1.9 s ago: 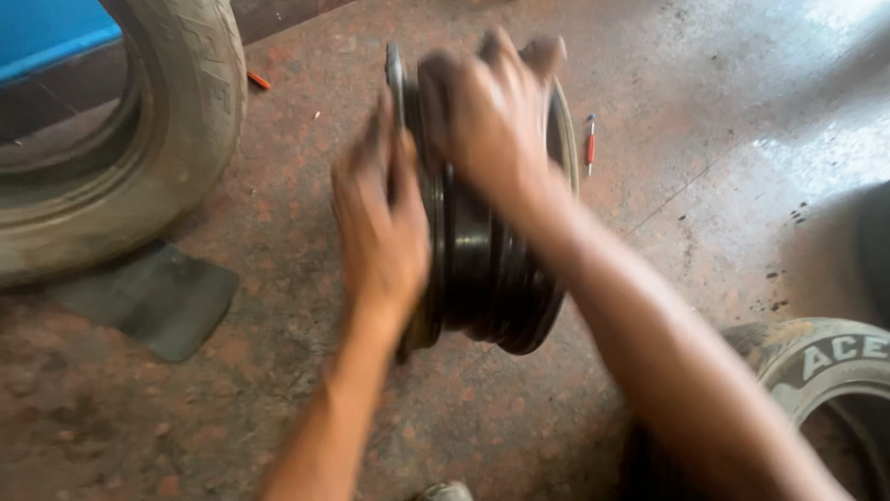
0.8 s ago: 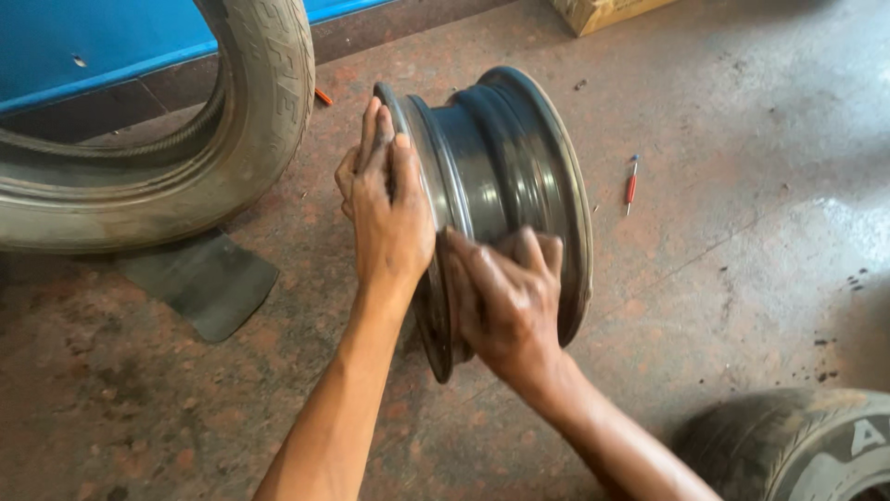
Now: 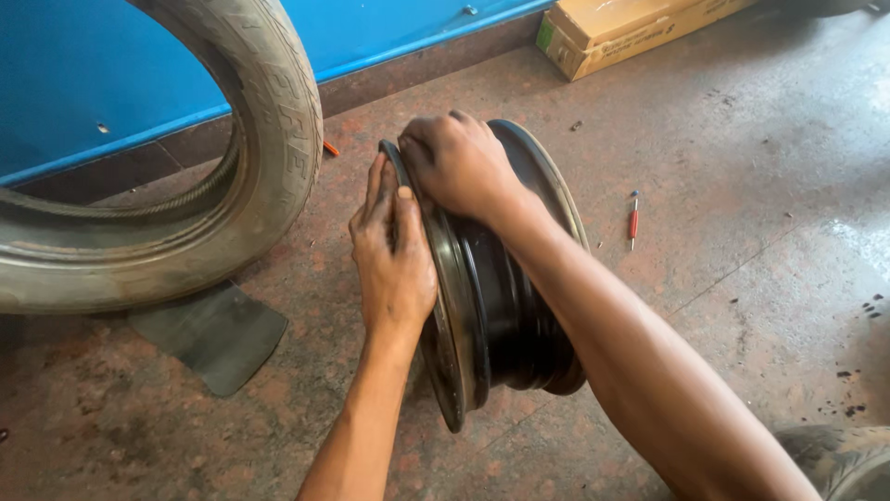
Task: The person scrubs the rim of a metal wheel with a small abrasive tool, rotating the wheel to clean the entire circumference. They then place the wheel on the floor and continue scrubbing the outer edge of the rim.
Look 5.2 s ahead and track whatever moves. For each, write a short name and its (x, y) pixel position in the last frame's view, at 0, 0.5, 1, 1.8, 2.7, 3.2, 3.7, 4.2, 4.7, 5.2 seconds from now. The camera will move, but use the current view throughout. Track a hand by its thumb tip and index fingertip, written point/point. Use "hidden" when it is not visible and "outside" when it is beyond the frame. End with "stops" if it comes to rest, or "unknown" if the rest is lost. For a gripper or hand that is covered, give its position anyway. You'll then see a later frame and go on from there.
black metal wheel rim: (489, 267) (495, 258) (489, 263) (498, 264) (503, 248) (499, 248) (492, 269) (490, 279) (486, 262) (486, 258)
brown sandpaper piece: (416, 170) (440, 218) (454, 330) (471, 318) (454, 260) (446, 246) (451, 292) (422, 181) (529, 215) (510, 186)
left hand: (405, 188)/(389, 157) (399, 155)/(386, 135) (397, 178)/(383, 157) (426, 198)/(407, 163) (403, 148)/(385, 120) (395, 145)/(386, 121) (414, 215)/(400, 174) (419, 242)/(399, 196) (493, 384)/(457, 330) (460, 399)/(448, 344)
right hand: (409, 153)/(412, 147) (443, 213)/(436, 198) (450, 272)/(437, 249) (466, 262)/(461, 252) (462, 254)/(454, 230) (448, 223)/(439, 212) (445, 243)/(439, 226) (425, 179)/(427, 173) (527, 172)/(524, 160) (509, 143)/(515, 132)

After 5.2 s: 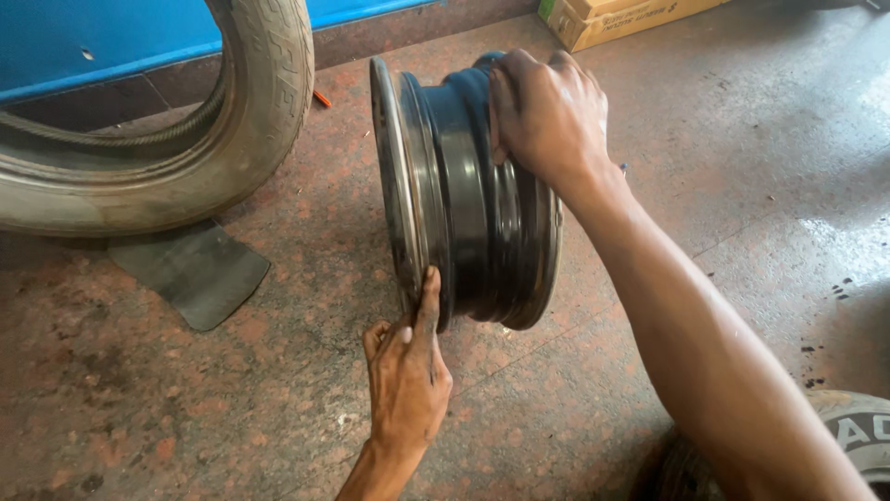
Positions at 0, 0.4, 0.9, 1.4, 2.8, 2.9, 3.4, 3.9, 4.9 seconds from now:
black metal wheel rim: (469, 195) (470, 251) (476, 238) (478, 221) (476, 222) (488, 230) (456, 189) (444, 217) (459, 226)
brown sandpaper piece: (496, 122) (457, 182) (425, 156) (431, 165) (542, 302) (528, 319) (613, 166) (536, 61) (408, 228)
left hand: (436, 337)/(426, 278) (397, 229)/(381, 181) (404, 159)/(400, 125) (407, 124)/(405, 98) (397, 146)/(415, 143) (411, 159)/(432, 156) (407, 137)/(392, 90) (380, 129)/(379, 89) (383, 144)/(389, 112)
right hand: (497, 75)/(504, 67) (457, 151)/(456, 142) (426, 122)/(427, 138) (429, 131)/(435, 121) (596, 274)/(583, 253) (592, 314)/(584, 293) (651, 128)/(630, 138) (554, 27)/(536, 48) (414, 173)/(414, 170)

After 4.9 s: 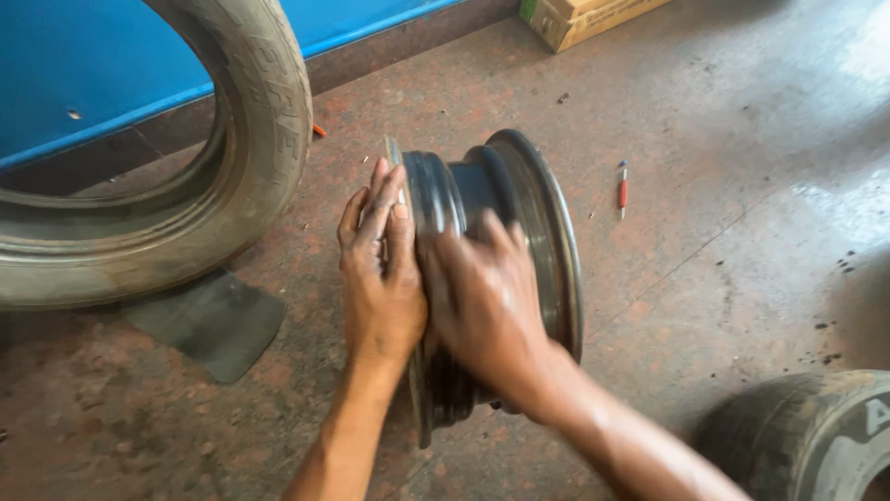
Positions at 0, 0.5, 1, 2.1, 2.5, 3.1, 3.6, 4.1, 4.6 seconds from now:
black metal wheel rim: (487, 278) (490, 281) (488, 270) (484, 269) (479, 256) (493, 285) (495, 272) (489, 259) (491, 251)
brown sandpaper piece: (432, 285) (410, 175) (436, 295) (443, 298) (440, 346) (405, 173) (412, 164) (446, 296) (448, 335)
left hand: (399, 206)/(398, 167) (394, 215)/(384, 172) (394, 207)/(382, 163) (397, 203)/(384, 157) (383, 167)/(372, 132) (397, 207)/(388, 167) (401, 182)/(393, 145) (392, 149)/(395, 124) (388, 155)/(393, 125)
right hand: (433, 229)/(431, 222) (410, 154)/(416, 155) (429, 222)/(431, 226) (438, 240)/(440, 237) (441, 288)/(432, 264) (411, 163)/(414, 151) (419, 163)/(426, 165) (445, 245)/(436, 236) (445, 271)/(443, 265)

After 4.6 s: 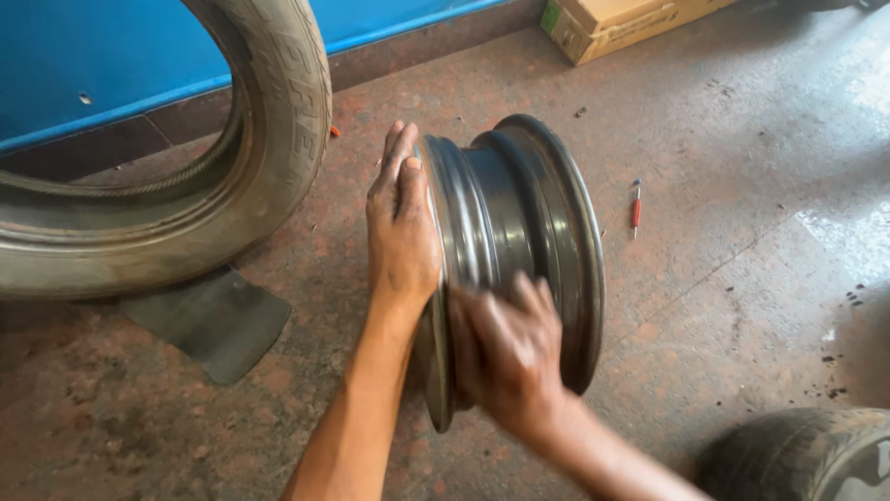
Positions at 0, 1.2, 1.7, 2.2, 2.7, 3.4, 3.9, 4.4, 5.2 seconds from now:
black metal wheel rim: (506, 264) (508, 320) (491, 317) (489, 290) (473, 274) (482, 266) (487, 272) (486, 267) (482, 260)
brown sandpaper piece: (460, 348) (544, 299) (515, 254) (461, 401) (436, 341) (440, 327) (401, 180) (406, 196) (433, 321)
left hand: (409, 161)/(414, 131) (463, 460)/(432, 427) (453, 383)/(449, 397) (389, 239)/(366, 191) (364, 188)/(348, 153) (370, 183)/(357, 149) (379, 188)/(365, 152) (370, 167)/(359, 135) (363, 173)/(352, 140)
right hand: (460, 282)/(458, 276) (549, 253)/(540, 249) (514, 212)/(512, 191) (447, 345)/(439, 319) (431, 287)/(424, 283) (427, 249)/(429, 258) (405, 178)/(412, 175) (425, 206)/(418, 189) (435, 303)/(426, 279)

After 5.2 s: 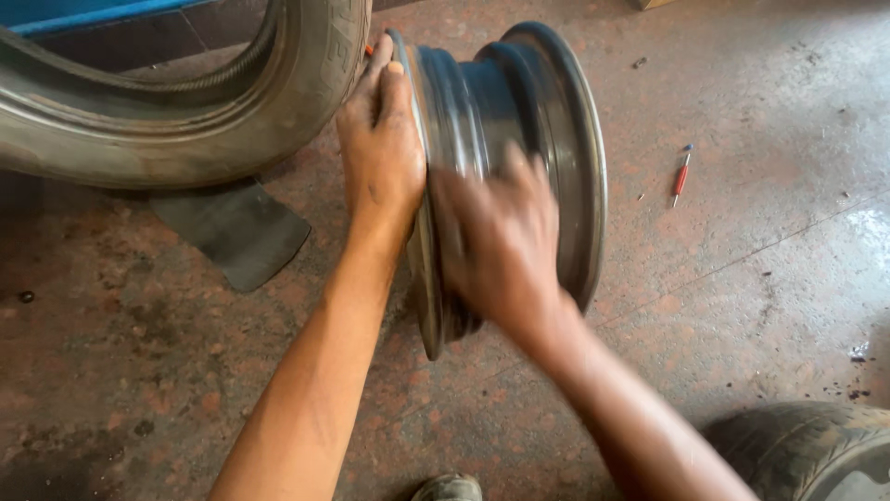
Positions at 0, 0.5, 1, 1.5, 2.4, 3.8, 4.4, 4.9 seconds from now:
black metal wheel rim: (503, 184) (502, 181) (510, 193) (510, 175) (500, 164) (499, 169) (504, 204) (506, 219)
brown sandpaper piece: (444, 230) (448, 227) (426, 76) (540, 324) (439, 177) (430, 106) (443, 214) (429, 110)
left hand: (391, 70)/(384, 38) (394, 80)/(386, 45) (405, 77)/(396, 46) (463, 267)/(452, 207) (403, 99)/(397, 42) (407, 101)/(399, 47) (427, 215)/(415, 161) (443, 277)/(432, 222)
right hand: (448, 213)/(441, 185) (445, 175)/(443, 173) (437, 76)/(442, 70) (558, 333)/(553, 307) (453, 181)/(450, 159) (439, 98)/(438, 81) (454, 163)/(442, 140) (438, 100)/(445, 103)

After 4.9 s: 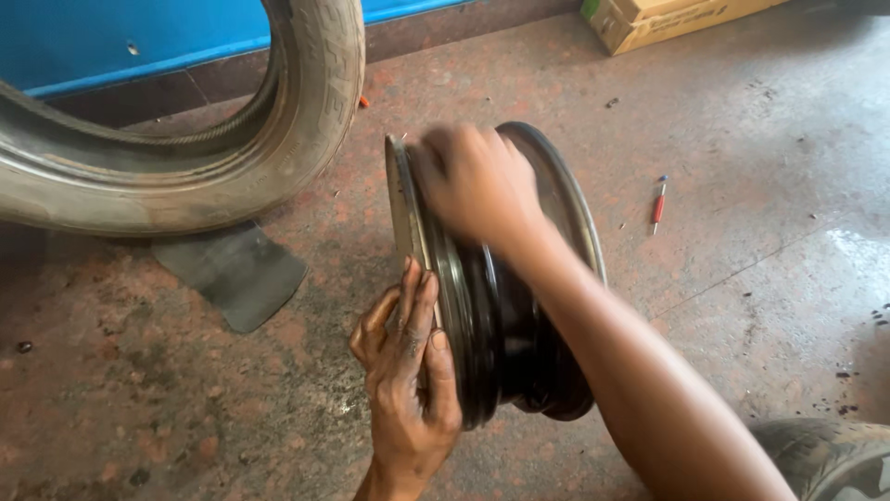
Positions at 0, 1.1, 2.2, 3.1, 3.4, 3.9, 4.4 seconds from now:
black metal wheel rim: (498, 276) (490, 209) (499, 292) (519, 277) (530, 276) (524, 233) (529, 243)
brown sandpaper piece: (420, 170) (452, 303) (485, 220) (464, 175) (465, 151) (471, 292) (470, 164)
left hand: (439, 335)/(427, 280) (399, 132)/(396, 90) (390, 227)/(401, 190) (443, 239)/(435, 189) (453, 256)/(443, 202) (444, 145)/(443, 107) (444, 142)/(444, 107)
right hand: (429, 163)/(435, 162) (450, 269)/(441, 239) (504, 198)/(503, 184) (460, 141)/(467, 167) (467, 139)/(472, 160) (494, 252)/(477, 217) (478, 162)/(480, 150)

